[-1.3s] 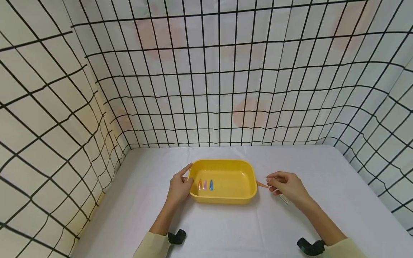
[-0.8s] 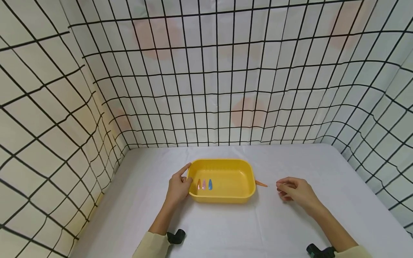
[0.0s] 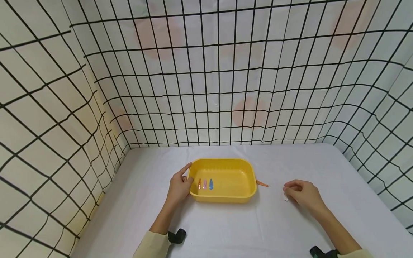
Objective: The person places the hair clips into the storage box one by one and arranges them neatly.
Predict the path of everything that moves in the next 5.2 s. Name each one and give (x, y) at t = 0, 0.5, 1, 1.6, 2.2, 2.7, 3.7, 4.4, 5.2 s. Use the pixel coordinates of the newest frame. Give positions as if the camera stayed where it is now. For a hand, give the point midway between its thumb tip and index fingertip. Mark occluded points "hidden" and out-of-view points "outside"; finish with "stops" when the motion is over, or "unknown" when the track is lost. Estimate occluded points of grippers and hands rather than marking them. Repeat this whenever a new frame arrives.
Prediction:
white hair clip: (285, 196) hidden hidden (285, 192) (283, 189) (276, 187) (263, 174) (246, 171) (227, 172)
right hand: (286, 187) (284, 194) (285, 195) (287, 193) (286, 190) (279, 186) (265, 173) (249, 170) (231, 171)

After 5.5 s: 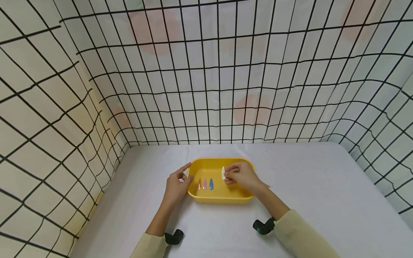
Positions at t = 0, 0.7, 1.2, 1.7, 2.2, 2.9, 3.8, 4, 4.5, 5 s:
white hair clip: (223, 173) (220, 181) (219, 184) stops
right hand: (227, 173) (223, 180) (222, 183) (222, 183) (226, 177) (251, 169) (269, 179) (270, 182) (270, 180) (264, 183)

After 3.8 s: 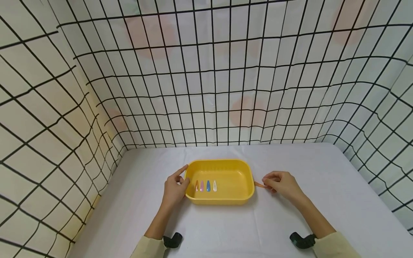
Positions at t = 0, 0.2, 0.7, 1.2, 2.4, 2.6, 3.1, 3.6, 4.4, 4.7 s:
orange hair clip: (259, 185) (259, 185) (259, 186) (258, 187) (266, 183) (265, 183) (265, 183) (263, 177) (251, 169) (243, 171)
right hand: (265, 180) (266, 183) (266, 181) (260, 184) (269, 186) (268, 186) (268, 183) (267, 176) (255, 169) (247, 170)

